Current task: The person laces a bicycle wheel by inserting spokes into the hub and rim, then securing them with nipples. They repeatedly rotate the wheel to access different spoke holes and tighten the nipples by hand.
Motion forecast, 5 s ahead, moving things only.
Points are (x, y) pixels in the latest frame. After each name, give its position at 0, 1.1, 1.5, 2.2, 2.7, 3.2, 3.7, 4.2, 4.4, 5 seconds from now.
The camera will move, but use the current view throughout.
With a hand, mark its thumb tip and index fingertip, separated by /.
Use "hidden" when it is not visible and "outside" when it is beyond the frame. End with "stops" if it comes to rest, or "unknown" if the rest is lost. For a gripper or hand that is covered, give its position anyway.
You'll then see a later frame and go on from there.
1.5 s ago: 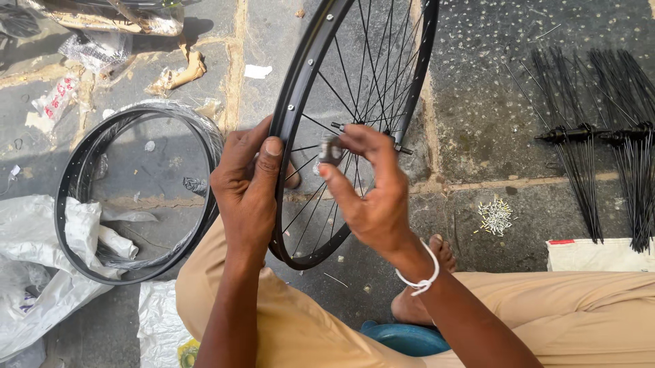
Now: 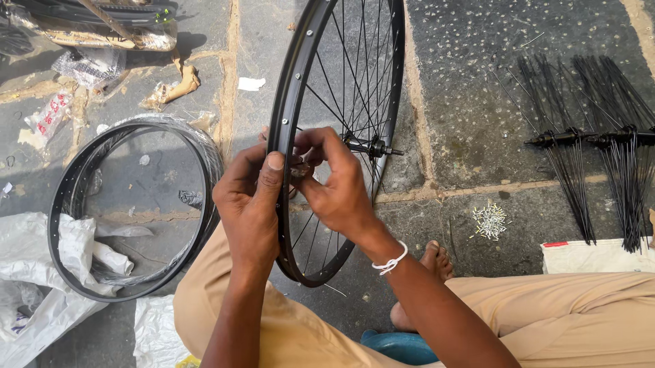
black spoked bicycle wheel: (343, 133) (331, 128) (352, 111) (336, 109) (332, 98) (345, 125) (331, 120) (318, 133) (314, 139) (306, 142)
round metal spoke wrench: (299, 167) (407, 229) hidden hidden hidden (389, 205) stops
small silver spoke nipple: hidden hidden hidden hidden hidden hidden hidden (431, 110) (333, 160) hidden
left hand: (273, 160)/(276, 161) (297, 151)/(285, 145) (353, 169)/(327, 148) (359, 181)/(335, 159) (351, 173)/(335, 146) (365, 174)/(339, 153) (372, 179)/(349, 163) (377, 184)/(354, 162) (380, 184)/(349, 160) (365, 181)/(349, 156)
right hand: (296, 174)/(297, 151) (406, 220)/(413, 221) (372, 165)/(366, 166) (368, 143)/(374, 151) (373, 147)/(374, 144) (447, 167)/(451, 158) (462, 214)/(470, 215) (439, 118)/(432, 101) (341, 159)/(326, 114) (346, 164)/(352, 149)

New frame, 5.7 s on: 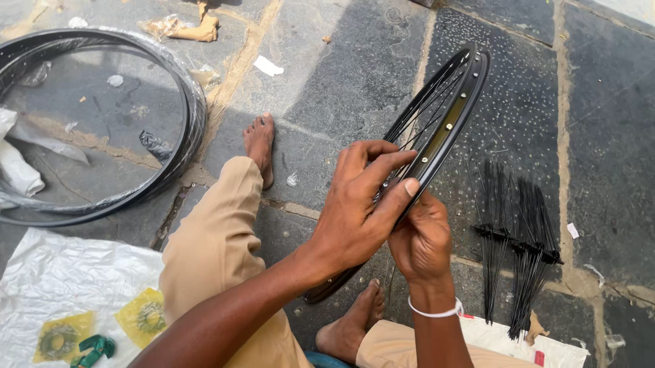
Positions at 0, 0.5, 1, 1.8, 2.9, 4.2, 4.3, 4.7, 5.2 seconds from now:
left hand: (413, 186)/(408, 156) (406, 184)/(405, 151) (389, 176)/(401, 160) (400, 179)/(399, 167) (427, 211)/(400, 191) (439, 225)/(418, 199) (439, 224)/(420, 199) (429, 203)/(420, 199) (403, 191)/(404, 154)
right hand: (414, 201)/(399, 182) (411, 195)/(396, 172) (398, 186)/(384, 183) (403, 187)/(389, 186) (432, 246)/(433, 242) (426, 203)/(425, 170) (426, 204)/(427, 167) (468, 190)/(479, 172) (408, 201)/(394, 177)

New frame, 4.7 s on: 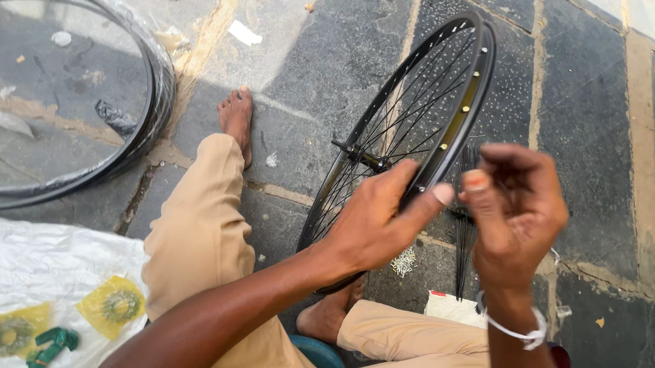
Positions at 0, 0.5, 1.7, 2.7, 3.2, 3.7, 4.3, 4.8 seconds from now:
black spoked bicycle wheel: (397, 153) (410, 157) (381, 154) (392, 151) (385, 152) (386, 160) (386, 156) (398, 156)
round metal spoke wrench: (371, 234) (371, 234) (341, 228) (339, 162) (320, 160) (331, 168) (337, 171) (360, 161)
left hand: (433, 195)/(422, 190) (410, 182)/(411, 141) (351, 143)/(353, 115) (326, 146)/(321, 114) (319, 141)/(305, 145) (327, 151)/(318, 161) (330, 141)/(316, 156) (344, 151)/(335, 149)
right hand: (474, 183)/(487, 164) (408, 190)/(394, 164) (342, 237)/(347, 226) (334, 174)/(357, 160) (340, 179)/(331, 154) (331, 182)/(337, 158) (332, 179)/(338, 153) (345, 188)/(353, 151)

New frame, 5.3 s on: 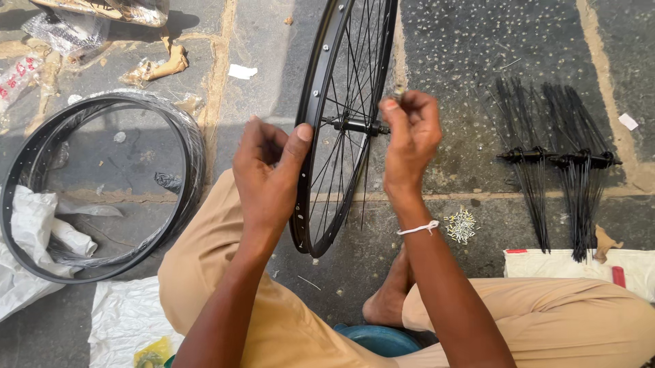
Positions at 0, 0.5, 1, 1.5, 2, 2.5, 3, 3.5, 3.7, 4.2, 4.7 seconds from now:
black spoked bicycle wheel: (343, 121) (327, 113) (355, 107) (358, 109) (364, 125) (345, 126) (328, 104) (325, 122) (327, 121) stops
round metal spoke wrench: (399, 97) (389, 236) (390, 234) (390, 233) (391, 232) (391, 232) hidden hidden hidden hidden hidden
small silver spoke nipple: hidden hidden hidden hidden hidden hidden (423, 124) hidden hidden hidden (351, 144)
left hand: (306, 132)/(287, 150) (326, 127)/(317, 120) (368, 159)/(350, 126) (372, 160)/(358, 142) (385, 163)/(361, 136) (380, 154)/(359, 147) (383, 155)/(359, 148) (384, 158)/(363, 144) (387, 156)/(364, 145) (370, 152)/(358, 141) (362, 146)/(357, 160)
right hand: (387, 112)/(394, 107) (393, 212)/(399, 209) (368, 141)/(369, 130) (369, 154)/(378, 164) (399, 155)/(401, 138) (441, 223)/(445, 216) (435, 135)/(430, 138) (372, 131)/(369, 126) (370, 134)/(368, 127) (355, 147)/(359, 132) (374, 123)/(384, 120)

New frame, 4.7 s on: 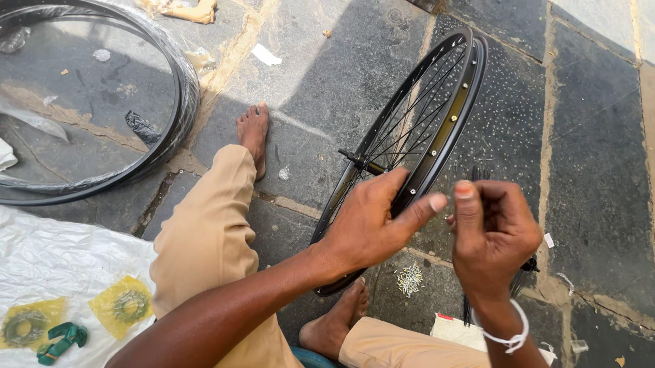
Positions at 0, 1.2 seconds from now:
left hand: (426, 199)/(409, 207) (391, 157)/(392, 133)
right hand: (446, 186)/(449, 185) (359, 265)/(363, 258)

